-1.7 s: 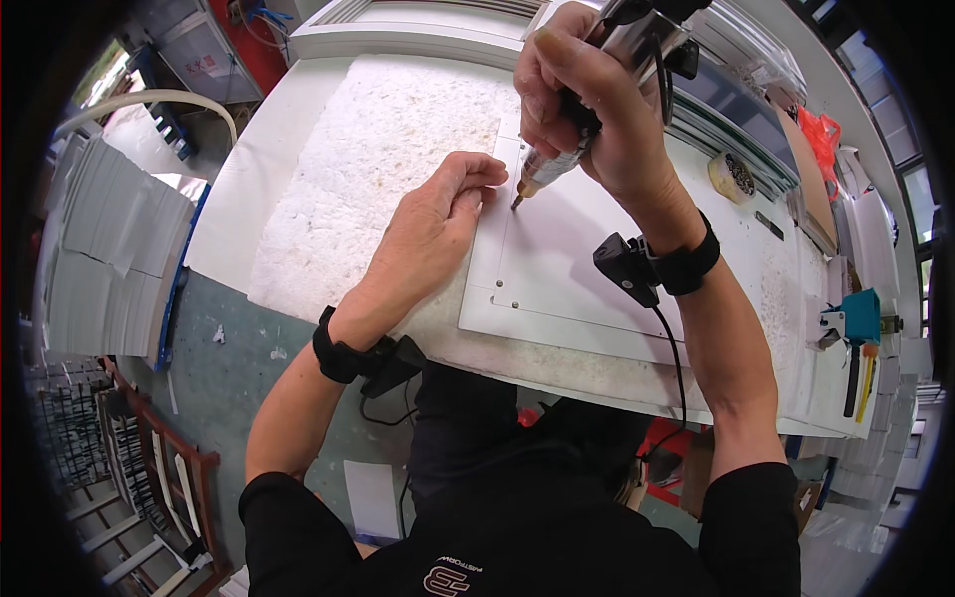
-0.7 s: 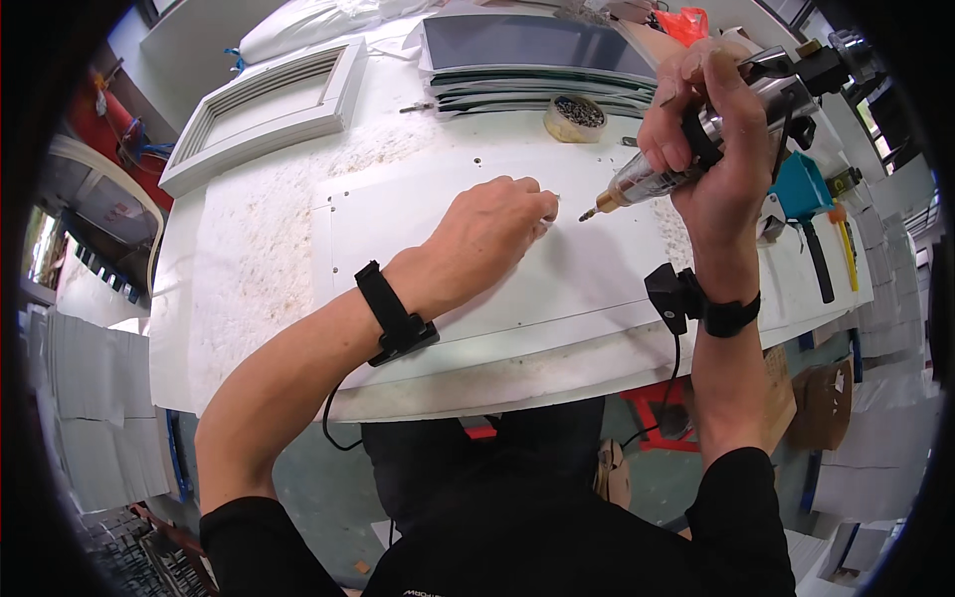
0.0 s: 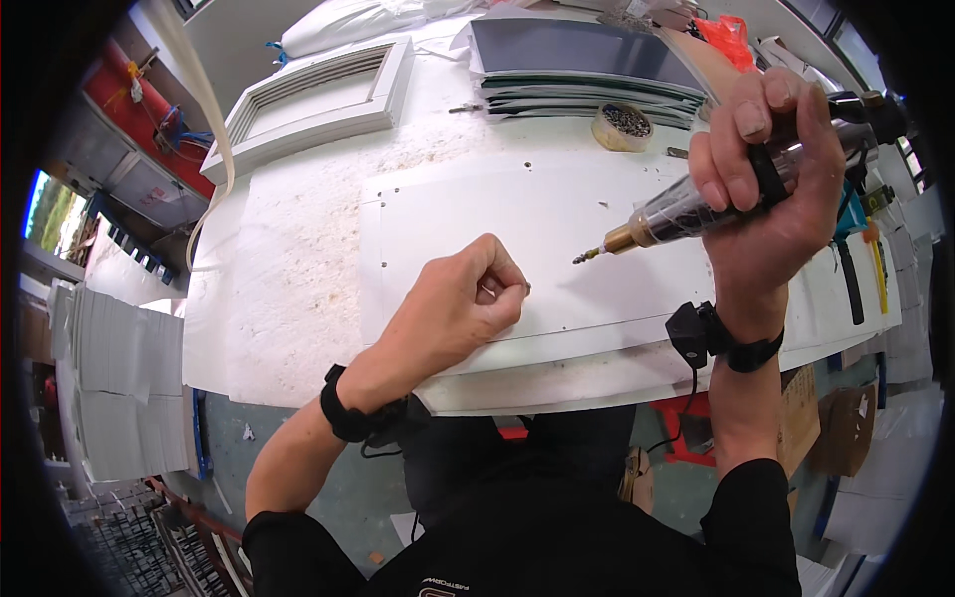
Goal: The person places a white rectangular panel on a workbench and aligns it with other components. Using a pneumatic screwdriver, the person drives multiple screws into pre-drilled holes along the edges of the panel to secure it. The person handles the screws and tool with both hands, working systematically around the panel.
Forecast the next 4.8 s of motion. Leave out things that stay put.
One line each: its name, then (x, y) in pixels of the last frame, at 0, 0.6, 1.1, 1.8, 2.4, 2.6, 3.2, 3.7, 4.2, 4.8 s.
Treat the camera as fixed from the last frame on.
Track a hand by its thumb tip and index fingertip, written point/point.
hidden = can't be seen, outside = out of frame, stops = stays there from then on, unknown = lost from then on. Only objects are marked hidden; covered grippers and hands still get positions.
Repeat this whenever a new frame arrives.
pneumatic screwdriver: (740, 187) (698, 252) (709, 256) (716, 257) (688, 235) (689, 238) (657, 226) (774, 178) (787, 180) (760, 132)
small metal screw: (527, 288) (520, 347) (532, 341) (546, 331) (562, 326) (565, 336) (564, 331) stops
small metal screw: (603, 203) (603, 203) (603, 203) (603, 203) (603, 203) (603, 203) (603, 203) (603, 203) (577, 204) (546, 205)
left hand: (517, 294)/(508, 291) (514, 351)/(507, 327) (522, 346)/(515, 323) (536, 337)/(534, 321) (550, 331)/(552, 314) (541, 357)/(552, 318) (537, 359)/(548, 327) (558, 262)/(559, 244) (581, 206)/(576, 200) (536, 206)/(527, 201)
right hand: (825, 107)/(767, 104) (786, 130)/(727, 147) (776, 129)/(714, 151) (802, 153)/(739, 177) (647, 196)/(623, 218) (628, 210)/(613, 220) (543, 270)/(572, 263) (771, 104)/(724, 133) (807, 130)/(766, 144) (829, 51)/(784, 77)

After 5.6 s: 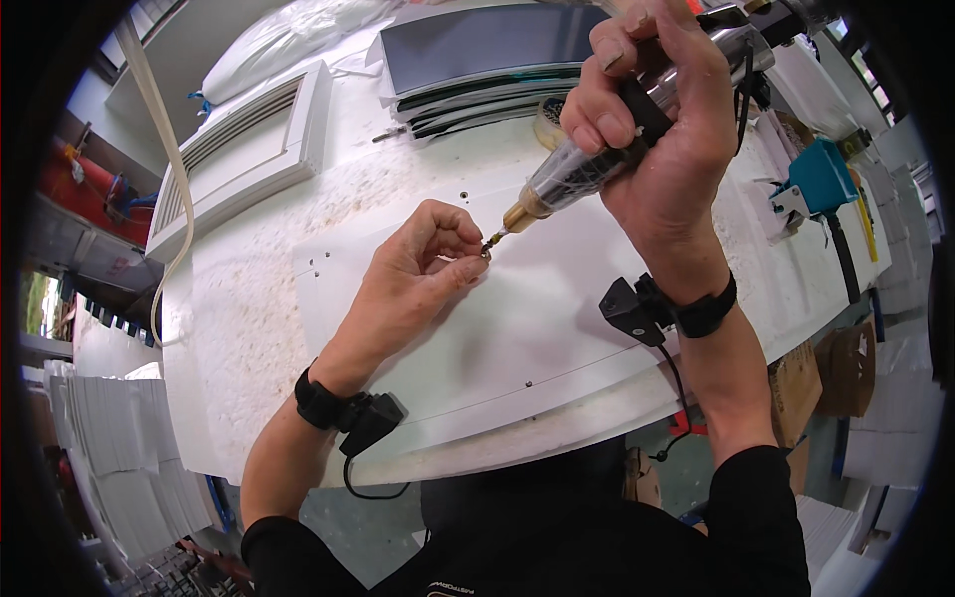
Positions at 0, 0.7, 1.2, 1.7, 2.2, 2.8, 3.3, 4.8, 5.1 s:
pneumatic screwdriver: (634, 116) (632, 119) (637, 122) (502, 75) (485, 84) (464, 79) (509, 68) (840, 232) (836, 244)
small metal screw: (485, 252) (484, 249) (485, 247) (468, 197) stops
left hand: (482, 262)/(475, 237) (480, 259)/(472, 234) (482, 254)/(473, 236) (453, 213)/(456, 197) (448, 221)/(459, 192) (431, 243)/(458, 213) (427, 248)/(454, 216) (639, 273)/(631, 270) (642, 295)/(636, 292)
right hand: outside/(661, 31) (689, 9)/(631, 62) (702, 5)/(647, 47) outside/(454, 43) (410, 8)/(435, 72) (376, 50)/(410, 95) outside/(444, 52) (887, 175)/(843, 192) (889, 193)/(850, 196)

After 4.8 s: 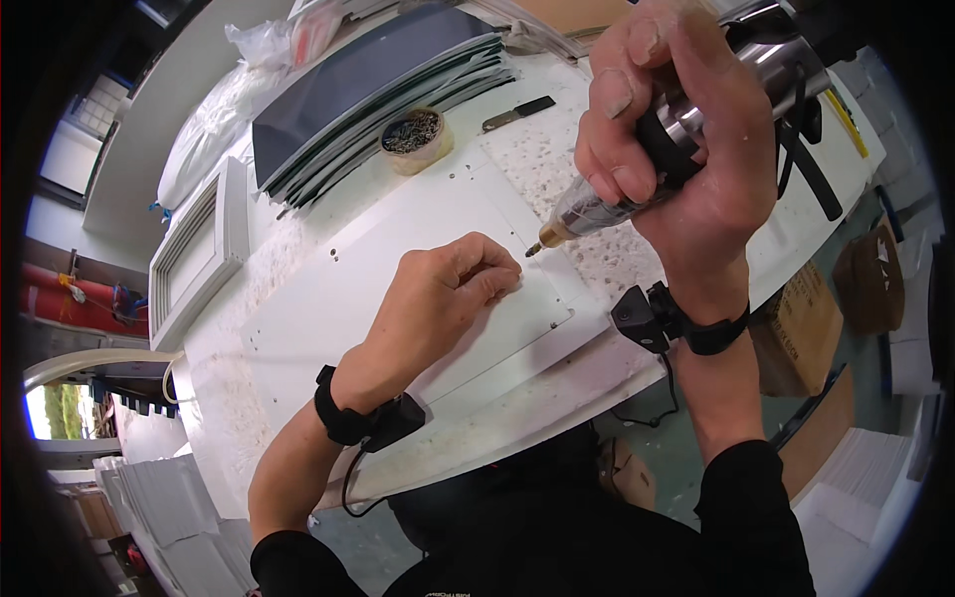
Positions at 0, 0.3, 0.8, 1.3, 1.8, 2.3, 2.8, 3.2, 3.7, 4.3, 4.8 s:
pneumatic screwdriver: (679, 134) (688, 157) (674, 163) (676, 165) (651, 165) (616, 173) (569, 166) (620, 86) (635, 91) (664, 119) (659, 122)
small metal screw: (518, 278) (519, 299) (512, 301) (515, 302) (559, 293) stops
left hand: (507, 273)/(504, 271) (511, 297)/(510, 295) (498, 305)/(496, 280) (503, 305)/(506, 284) (541, 305)/(550, 283) (528, 304)/(539, 276) (522, 296)/(533, 269) (398, 136)/(397, 126) (416, 129)/(410, 124) (481, 235)/(486, 227) (484, 239)/(488, 227)
right hand: outside/(656, 63) (765, 13)/(679, 61) (763, 23)/(686, 55) (760, 44)/(685, 71) (554, 63)/(564, 141) (483, 230)/(514, 217) (438, 253)/(465, 220) (602, 1)/(583, 51) (631, 4)/(603, 46) (738, 24)/(669, 30) (722, 17)/(666, 36)

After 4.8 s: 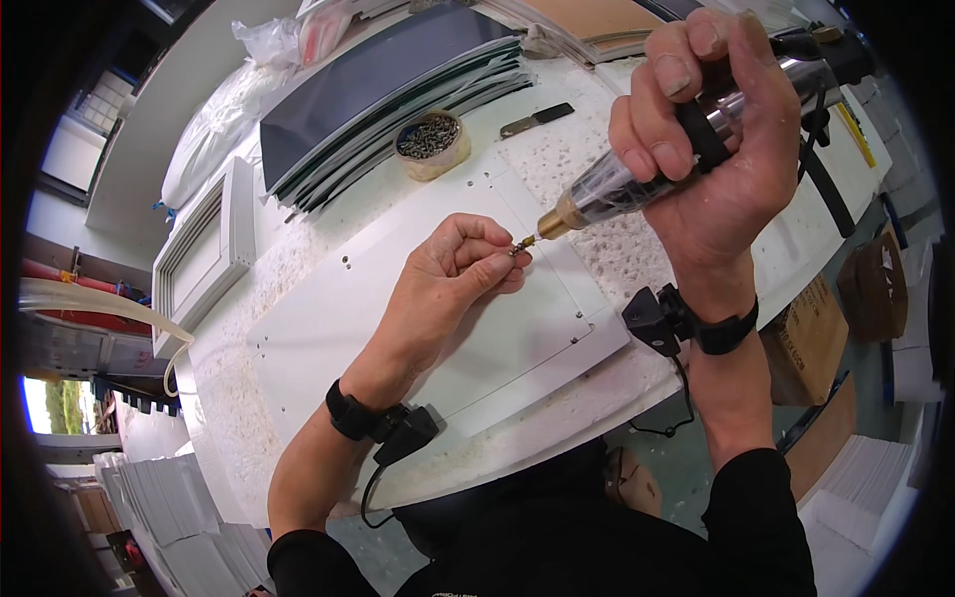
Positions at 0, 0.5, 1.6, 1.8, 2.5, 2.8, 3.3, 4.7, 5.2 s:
pneumatic screwdriver: (694, 142) (677, 127) (717, 133) (706, 137) (679, 141) (679, 144) (587, 103) (664, 103) (664, 109)
small metal screw: (515, 249) (556, 297) (543, 299) (525, 293) (517, 285) (519, 283) (530, 242) stops
left hand: (503, 251)/(506, 238) (520, 258)/(525, 256) (537, 305)/(528, 299) (522, 300)/(509, 294) (513, 290)/(496, 279) (511, 285)/(503, 272) (513, 247)/(516, 232) (441, 140)/(438, 132) (423, 131)/(411, 135)
right hand: (760, 39)/(705, 55) outside/(664, 45) (778, 2)/(724, 57) outside/(720, 42) (750, 13)/(689, 44) (752, 7)/(682, 51) (482, 15)/(523, 88) (651, 28)/(629, 65) (661, 33)/(626, 64)

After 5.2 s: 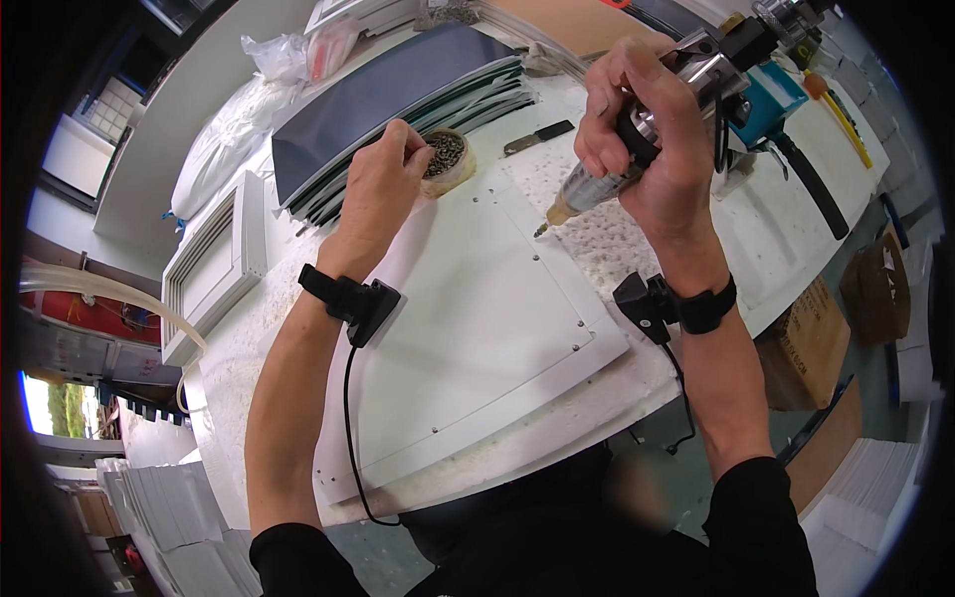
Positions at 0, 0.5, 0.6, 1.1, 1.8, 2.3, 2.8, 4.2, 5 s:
pneumatic screwdriver: (654, 127) (653, 152) (646, 156) (639, 158) (639, 156) (559, 104) (475, 92) (181, 285) (236, 356)
small metal screw: (428, 149) (488, 270) (489, 277) (490, 280) (490, 282) (486, 234) (481, 199) hidden hidden
left hand: (431, 149)/(419, 153) (477, 266)/(486, 267) (480, 276)/(488, 267) (487, 282)/(488, 258) (482, 281)/(484, 260) (480, 237)/(476, 222) (486, 204)/(486, 190) (367, 449)/(355, 408) (356, 467)/(327, 433)
right hand: (648, 55)/(618, 86) (698, 60)/(649, 82) (693, 60)/(645, 81) (692, 63)/(642, 82) (697, 63)/(650, 87) outside/(536, 49) (409, 28)/(439, 74) (196, 340)/(213, 300) (266, 356)/(246, 343)

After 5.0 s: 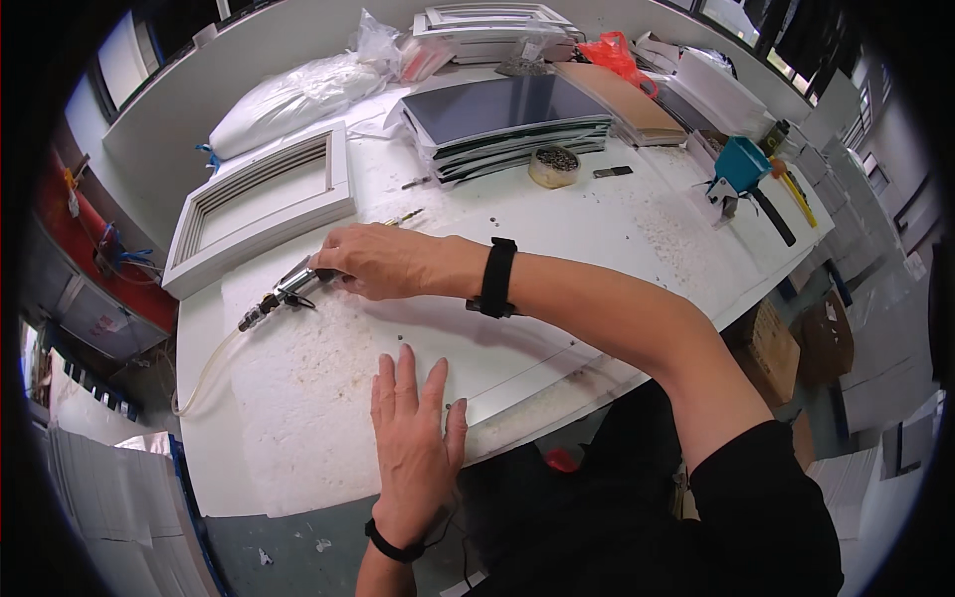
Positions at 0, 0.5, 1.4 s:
pneumatic screwdriver: (316, 272) (337, 261) (337, 261)
white rectangular panel: (525, 281) (501, 294) (556, 383)
small metal screw: (573, 342) (573, 342) (619, 465)
small metal screw: (495, 224) (495, 224) (562, 326)
left hand: (456, 406)/(434, 363) (447, 405)/(416, 364) (446, 492)/(432, 477)
right hand: (350, 284)/(327, 265) (603, 271)/(610, 236) (694, 387)/(692, 369)

